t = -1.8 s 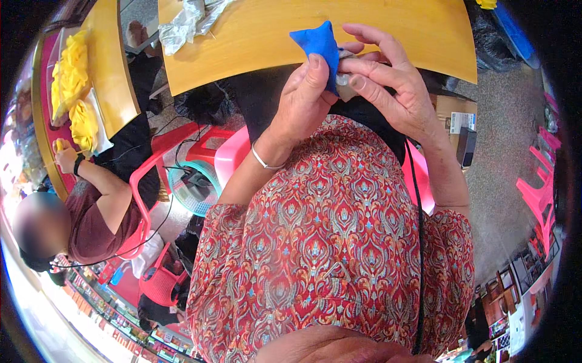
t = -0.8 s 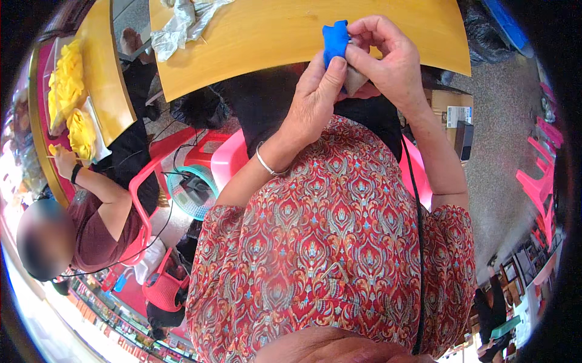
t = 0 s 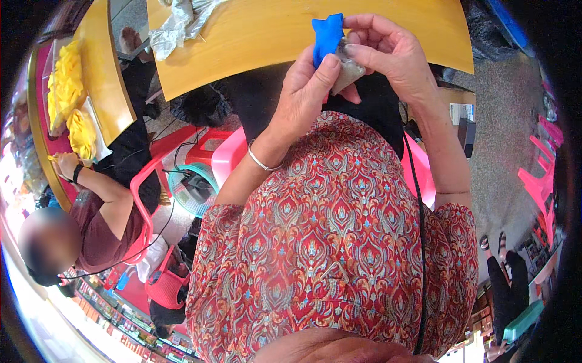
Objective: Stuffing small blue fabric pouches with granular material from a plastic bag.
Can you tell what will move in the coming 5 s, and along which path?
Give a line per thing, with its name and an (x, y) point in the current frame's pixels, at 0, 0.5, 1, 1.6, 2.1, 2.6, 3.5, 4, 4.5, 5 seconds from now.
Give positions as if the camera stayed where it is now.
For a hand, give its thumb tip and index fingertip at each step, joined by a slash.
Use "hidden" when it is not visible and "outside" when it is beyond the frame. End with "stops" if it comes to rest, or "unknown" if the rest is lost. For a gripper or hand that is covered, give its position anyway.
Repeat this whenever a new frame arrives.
blue fabric pouch: (326, 38) (322, 44) (315, 42) (315, 25) (323, 25) (303, 15) (313, 27) (318, 26) (321, 26) (317, 29)
small plastic packet of granules: (346, 69) (343, 62) (331, 63) (312, 48) (328, 6) (331, 15) (342, 32) (345, 32) (331, 35) (333, 42)
left hand: (333, 56)/(348, 51) (344, 60)/(351, 61) (328, 57)/(338, 57) (286, 25)/(297, 32) (299, 14)/(303, 5) (288, 13)/(293, 6) (287, 25)/(290, 15) (305, 19)/(315, 5) (310, 19)/(323, 10) (318, 29)/(331, 21)
right hand: (351, 48)/(341, 25) (340, 39)/(343, 35) (328, 40)/(325, 25) (318, 74)/(310, 37) (335, 22)/outside (326, 28)/(326, 8) (341, 45)/(331, 31) (347, 38)/(336, 14) (334, 60)/(329, 34) (332, 40)/(319, 21)

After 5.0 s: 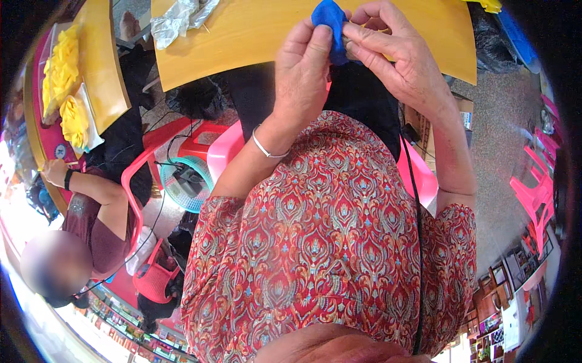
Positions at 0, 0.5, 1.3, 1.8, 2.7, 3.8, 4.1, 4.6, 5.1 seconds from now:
blue fabric pouch: (332, 29) (337, 35) (333, 45) (328, 28) (308, 20) (322, 25) (317, 30) stops
small plastic packet of granules: (349, 44) (353, 52) (350, 61) (349, 42) (329, 31) (343, 31) (334, 37) (339, 37) (340, 40)
left hand: (332, 29)/(345, 22) (341, 41)/(347, 30) (334, 51)/(341, 39) (333, 47)/(319, 33) (311, 30)/(303, 26) (322, 30)/(320, 34) (314, 30)/(314, 37) (327, 43)/(321, 46) (317, 31)/(324, 18)
right hand: (348, 42)/(337, 21) (360, 48)/(354, 27) (356, 62)/(346, 40) (349, 52)/(344, 26) (325, 44)/(321, 17) (341, 49)/(327, 30) (342, 48)/(329, 24) (336, 56)/(329, 37) (340, 51)/(326, 26)

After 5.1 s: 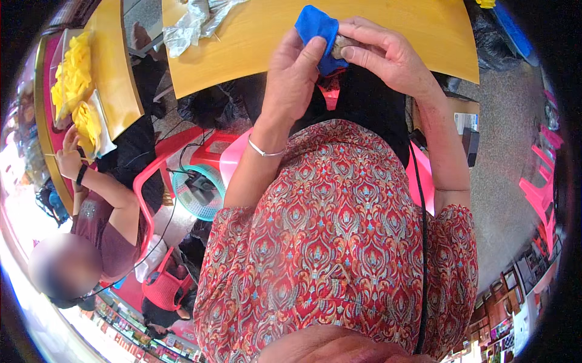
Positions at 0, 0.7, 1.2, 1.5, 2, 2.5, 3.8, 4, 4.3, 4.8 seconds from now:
blue fabric pouch: (320, 34) (331, 53) (344, 56) (344, 51) (326, 18) outside outside outside outside outside
small plastic packet of granules: (342, 46) (356, 63) (367, 66) (359, 60) (347, 17) outside outside outside outside outside
left hand: (319, 38)/(326, 26) (331, 63)/(342, 48) (347, 72)/(343, 44) (336, 66)/(329, 42) (324, 9)/(326, 1) outside outside outside outside outside
right hand: (342, 56)/(328, 33) (367, 68)/(353, 40) (363, 72)/(352, 40) (353, 62)/(353, 44) (352, 10)/outside outside outside outside outside outside

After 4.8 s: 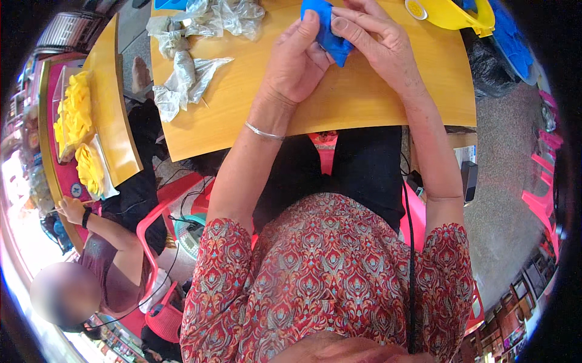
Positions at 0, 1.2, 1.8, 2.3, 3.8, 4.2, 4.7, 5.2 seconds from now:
blue fabric pouch: (326, 30) (324, 31) (340, 42) (331, 30) (320, 30) (317, 30) (317, 18) (310, 20)
small plastic packet of granules: (336, 24) (333, 20) (349, 36) (342, 26) (336, 34) (326, 34) (323, 26) (320, 17)
left hand: (306, 12)/(333, 12) (306, 12)/(332, 7) (328, 19)/(354, 21) (316, 14)/(348, 24) (302, 20)/(306, 13) (302, 22)/(304, 16) (321, 21)/(320, 4) (306, 14)/(310, 1)
right hand: (338, 30)/(331, 9) (339, 32)/(328, 15) (347, 25)/(344, 7) (347, 24)/outside (331, 49)/(329, 24) (329, 50)/(326, 32) (339, 35)/(329, 17) (328, 42)/(325, 22)

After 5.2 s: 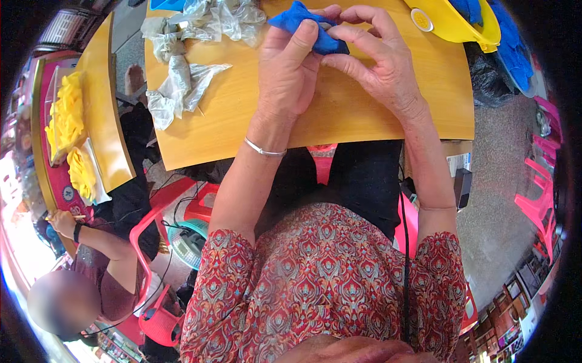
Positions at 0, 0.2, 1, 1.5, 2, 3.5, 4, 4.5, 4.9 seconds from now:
blue fabric pouch: (314, 29) (321, 24) (315, 37) (320, 45) (335, 42) (336, 32) (317, 28) (312, 34) (313, 33)
left hand: (311, 23)/(315, 8) (329, 30)/(328, 10) (337, 34)/(331, 7) (343, 51)/(338, 24) (349, 53)/(354, 42) (327, 29)/(324, 18) (319, 27)/(321, 15) (314, 31)/(311, 14) (330, 33)/(324, 19)
right hand: (331, 53)/(329, 32) (341, 47)/(345, 27) (337, 52)/(332, 39) (348, 48)/(329, 38) (354, 37)/(342, 33) (355, 22)/(348, 16) (333, 49)/(335, 22) (340, 48)/(338, 27) (336, 42)/(334, 15)

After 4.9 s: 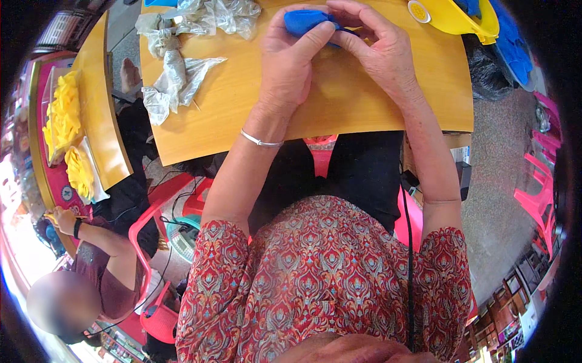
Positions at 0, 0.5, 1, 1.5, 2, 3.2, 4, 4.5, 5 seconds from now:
blue fabric pouch: (314, 25) (316, 31) (329, 34) (364, 45) (341, 56) (371, 111) (375, 76) (389, 68) outside
left hand: (331, 24)/(325, 10) (300, 18)/(293, 9) (295, 20)/(296, 22) (254, 43)/(257, 40) (321, 61)/(327, 42) (375, 139)/(369, 102) (316, 107)/(313, 97) (323, 118)/(324, 109) (328, 135)/(325, 126)
right hand: (337, 33)/(335, 7) (329, 38)/(323, 15) (350, 30)/(346, 13) (375, 39)/(374, 24) (380, 66)/(372, 38) (390, 116)/(379, 87) (388, 60)/(381, 49) (395, 54)/(396, 45) unknown

